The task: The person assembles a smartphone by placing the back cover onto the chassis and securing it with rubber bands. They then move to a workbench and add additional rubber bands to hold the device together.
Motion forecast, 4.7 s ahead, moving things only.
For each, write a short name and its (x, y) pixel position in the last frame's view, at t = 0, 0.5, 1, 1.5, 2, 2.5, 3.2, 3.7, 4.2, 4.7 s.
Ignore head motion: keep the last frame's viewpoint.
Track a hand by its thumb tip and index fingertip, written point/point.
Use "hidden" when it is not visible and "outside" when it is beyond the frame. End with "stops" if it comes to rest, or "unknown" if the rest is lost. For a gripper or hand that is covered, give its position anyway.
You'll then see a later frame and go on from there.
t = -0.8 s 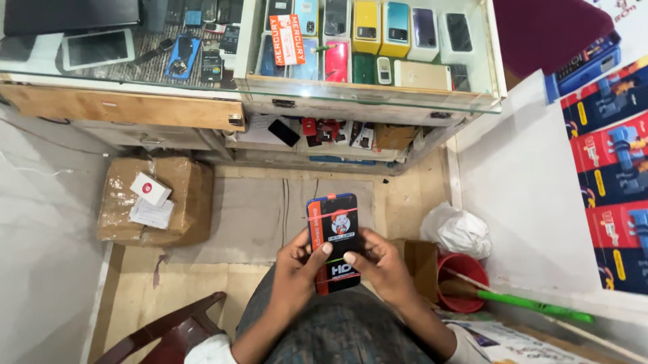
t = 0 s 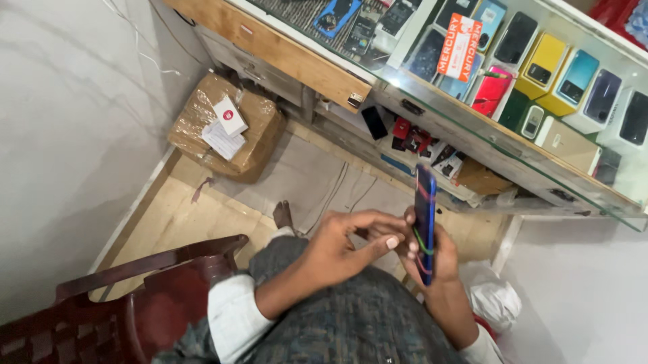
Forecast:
blue smartphone rubber-banded to a black and orange pack: (425, 223) (376, 156) (390, 98) (379, 74) (395, 61) (384, 88) (340, 133) (268, 184) (249, 197) (277, 162)
left hand: (400, 246)/(411, 223) (272, 288)/(305, 276) unknown
right hand: (432, 215)/(409, 215) (385, 151)/(367, 155) (400, 90)/(383, 97) (395, 78)/(381, 73) (440, 53)/(434, 58) (409, 36)/(410, 68) (336, 72)/(361, 96) (251, 121)/(284, 142) (206, 139)/(251, 147) (234, 103)/(274, 115)

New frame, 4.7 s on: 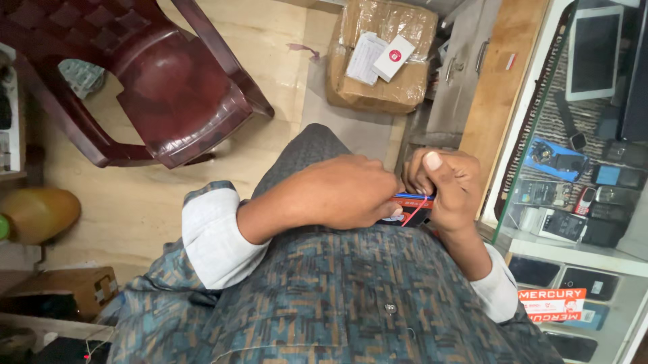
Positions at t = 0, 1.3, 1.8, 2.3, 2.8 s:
blue smartphone rubber-banded to a black and orange pack: (379, 209) (395, 214) (397, 200) (404, 201) (384, 179)
left hand: (395, 216)/(376, 204) (414, 223)/(392, 207) (417, 207)/(403, 194) (426, 205)/(409, 192) (407, 180)/(388, 174)
right hand: (433, 155)/(429, 191) (452, 164)/(450, 199) (463, 156)/(453, 183) (471, 157)/(460, 182) (459, 116)/(433, 136)

